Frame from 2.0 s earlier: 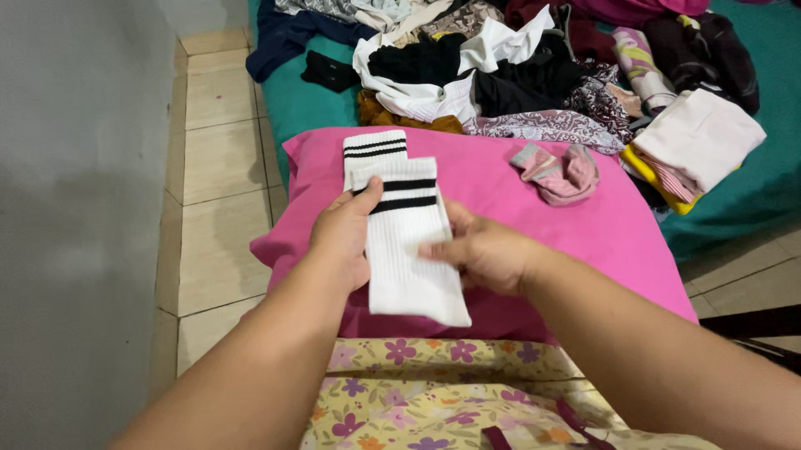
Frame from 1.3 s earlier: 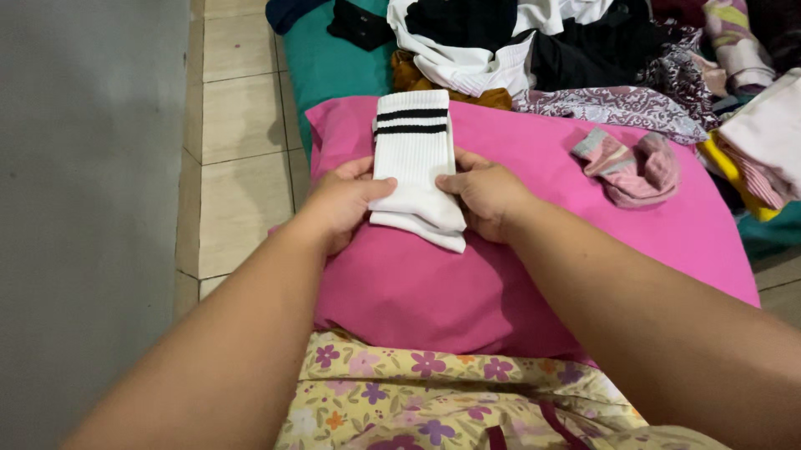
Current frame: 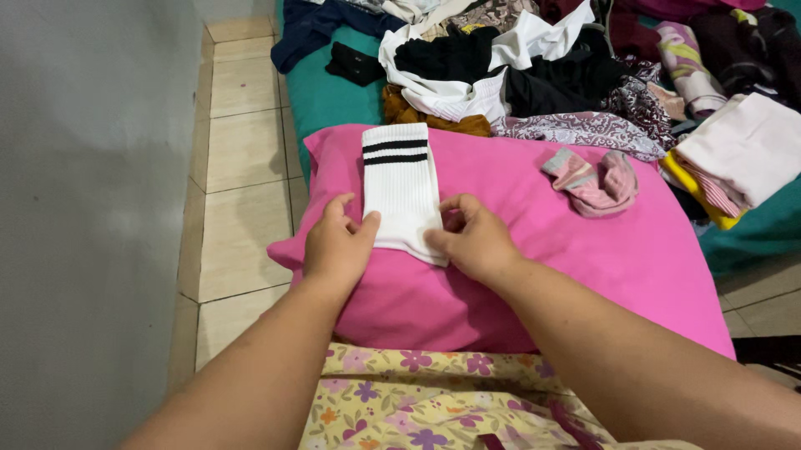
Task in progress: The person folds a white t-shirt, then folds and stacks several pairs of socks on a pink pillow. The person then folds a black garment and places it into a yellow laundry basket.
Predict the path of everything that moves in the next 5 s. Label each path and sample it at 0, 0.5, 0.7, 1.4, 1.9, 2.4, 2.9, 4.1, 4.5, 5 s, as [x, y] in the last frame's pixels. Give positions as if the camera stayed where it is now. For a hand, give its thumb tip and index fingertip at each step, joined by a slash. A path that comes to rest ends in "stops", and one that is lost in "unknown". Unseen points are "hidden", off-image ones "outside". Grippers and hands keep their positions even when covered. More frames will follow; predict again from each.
pink sock with grey cuff: [593, 185] [603, 182] [578, 186] [601, 268] [650, 214] outside [563, 318] [608, 183] [560, 247] [482, 153]
left hand: [374, 217]/[348, 197] [384, 268]/[330, 229] [402, 250]/[342, 214] [640, 214]/[638, 189] [597, 282]/[605, 233] [514, 205]/[577, 273] [520, 226]/[579, 232] [525, 212]/[512, 170] [530, 177]/[574, 181] [378, 58]/[476, 40]
right hand: [430, 232]/[440, 212] [556, 196]/[564, 184] [581, 175]/[576, 177] [659, 176]/[631, 174] outside/[788, 10] outside [648, 319]/[634, 294] [621, 111]/[653, 91] [647, 107]/[608, 141] [566, 285]/[555, 238]

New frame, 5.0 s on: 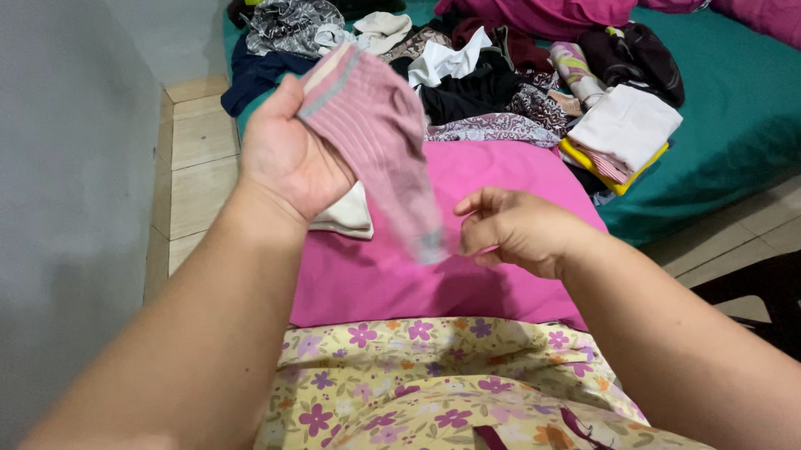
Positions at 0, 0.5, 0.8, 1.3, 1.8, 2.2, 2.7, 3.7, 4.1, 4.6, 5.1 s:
pink sock with grey cuff: [379, 138] [412, 195] [424, 212] [461, 165] [450, 185] [441, 232] [458, 194] [454, 200] [451, 197] [399, 181] [346, 204]
left hand: [295, 74]/[363, 59] [360, 89]/[432, 105] [402, 119]/[444, 149] [422, 173]/[459, 235] [413, 164]/[446, 176] [436, 182]/[461, 193] [418, 192]/[442, 182] [424, 181]/[461, 172] [451, 206]/[436, 166] [386, 182]/[381, 139] [325, 201]/[298, 151]
right hand: [463, 240]/[455, 208] [471, 151]/[453, 172] [459, 158]/[430, 167] [484, 151]/[458, 128] [478, 200]/[436, 142] [451, 204]/[427, 192] [468, 183]/[448, 159] [456, 138]/[455, 142] [469, 126]/[452, 145] [431, 201]/[424, 205] [391, 219]/[380, 219]

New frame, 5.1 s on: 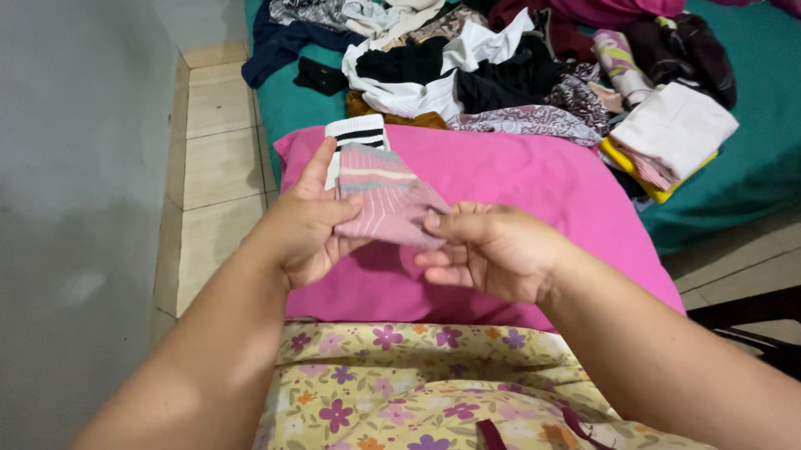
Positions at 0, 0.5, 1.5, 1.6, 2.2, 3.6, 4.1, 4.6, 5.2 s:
pink sock with grey cuff: [386, 200] [368, 187] [359, 168] [361, 167] [368, 175] stops
peach sock with yellow heel: [606, 96] [606, 96] [606, 96] [606, 96] [606, 96] [606, 96] hidden hidden [491, 205]
left hand: [360, 193]/[331, 136] [354, 188]/[350, 146] [378, 202]/[379, 168] [381, 207]/[382, 172] [386, 249]/[314, 181] [550, 235]/[519, 181] [551, 230]/[522, 165] [540, 223]/[511, 162] [488, 175]/[509, 187]
right hand: [433, 219]/[419, 217] [394, 203]/[398, 203] [366, 243]/[379, 190] [368, 248]/[381, 194] [397, 265]/[425, 213] [545, 170]/[547, 166] unknown

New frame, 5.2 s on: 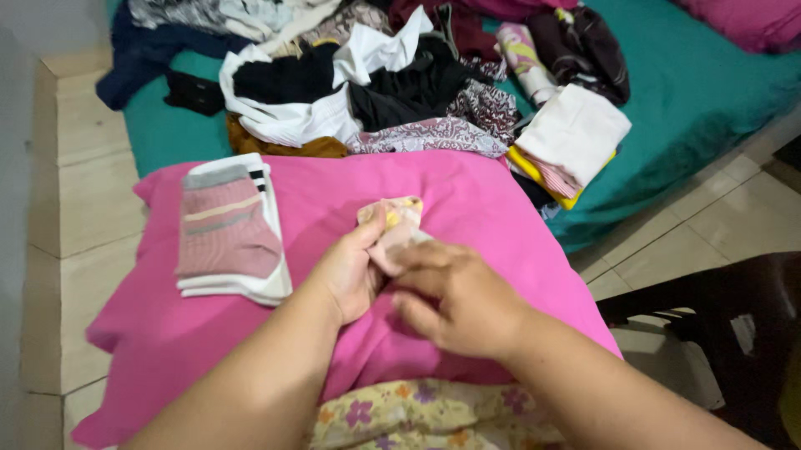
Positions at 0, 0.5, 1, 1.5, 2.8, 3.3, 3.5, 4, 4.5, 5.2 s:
peach sock with yellow heel: [396, 231] [390, 251] [375, 253] [441, 232] [396, 277] [418, 250] [438, 230] [435, 233] [428, 209] [421, 239]
left hand: [379, 207]/[409, 213] [361, 227]/[406, 200] [304, 191]/[337, 160] [434, 257]/[409, 212] [321, 204]/[383, 225] [314, 199]/[348, 171] [395, 263]/[344, 183] [408, 222]/[387, 184] [336, 182]/[343, 179] [360, 217]/[371, 215]
right hand: [405, 299]/[402, 283] [404, 249]/[400, 222] [447, 248]/[437, 236] [471, 135]/[433, 131] [507, 201]/[472, 189] [542, 158]/[475, 127] [534, 150]/[473, 115] [472, 222]/[437, 167] [490, 230]/[462, 114] [537, 178]/[514, 153]

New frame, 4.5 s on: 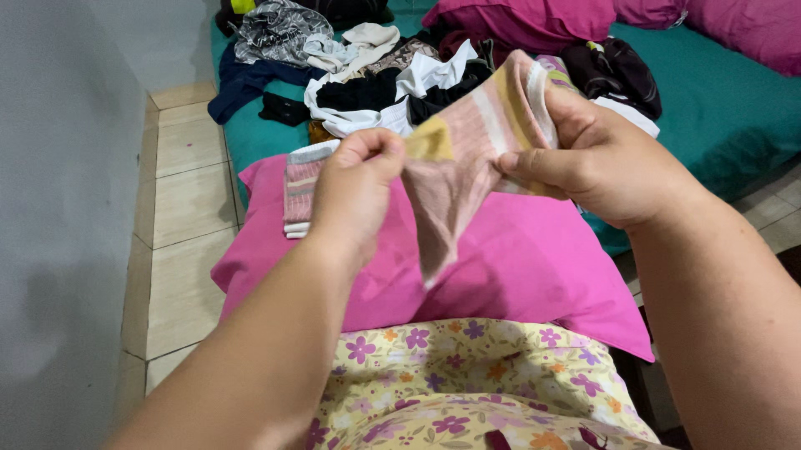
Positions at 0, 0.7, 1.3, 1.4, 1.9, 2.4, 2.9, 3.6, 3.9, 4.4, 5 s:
peach sock with yellow heel: [466, 153] [460, 167] [435, 195] [444, 207] [481, 167] [500, 173] [516, 167] [563, 142] [522, 150] [450, 181] [453, 186]
left hand: [399, 143]/[404, 142] [421, 149]/[426, 157] [375, 120]/[437, 125] [392, 129]/[456, 139] [428, 172]/[453, 176] [467, 221]/[479, 218] [441, 251]/[454, 219] [414, 229]/[417, 203] [435, 183]/[438, 190] [430, 135]/[447, 133] [399, 126]/[455, 134]
right hand: [507, 160]/[491, 87] [541, 131]/[526, 116] [520, 131]/[432, 202] [520, 130]/[427, 174] [548, 83]/[481, 84] [585, 70]/[533, 59] [609, 81]/[565, 62] [647, 59]/[607, 58] [557, 93]/[528, 82] [455, 190]/[453, 112] [513, 114]/[468, 128]

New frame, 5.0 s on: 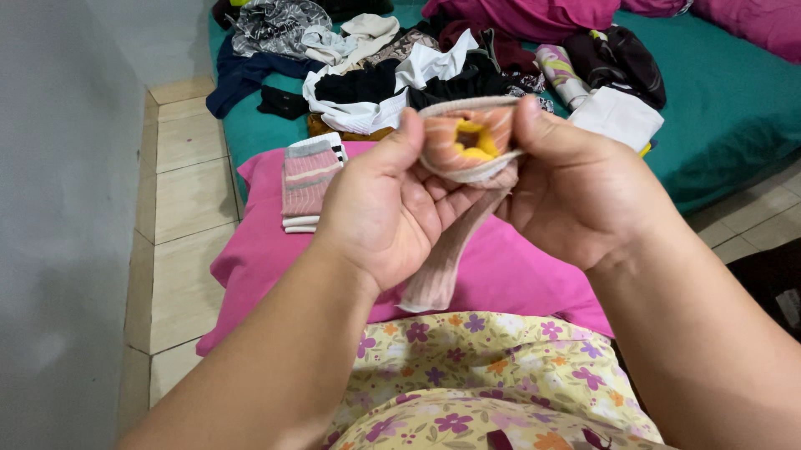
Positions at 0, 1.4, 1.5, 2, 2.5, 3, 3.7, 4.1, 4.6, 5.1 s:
peach sock with yellow heel: [463, 175] [455, 218] [438, 218] [456, 215] [442, 222] [460, 215] [454, 223] [456, 219] [452, 225] [449, 253]
left hand: [407, 113]/[465, 121] [412, 191]/[434, 185] [409, 180]/[437, 177] [443, 208]/[435, 205] [411, 195]/[447, 192] [446, 211]/[456, 188] [446, 216]/[439, 200] [447, 211]/[434, 201] [416, 198]/[446, 187] [437, 214]/[469, 220]
right hand: [527, 99]/[478, 115] [473, 191]/[442, 195] [448, 222]/[439, 213] [479, 198]/[451, 183] [466, 222]/[421, 197] [479, 205]/[454, 186] [462, 215]/[440, 199] [482, 204]/[438, 196] [489, 202]/[433, 205] [508, 218]/[427, 210]

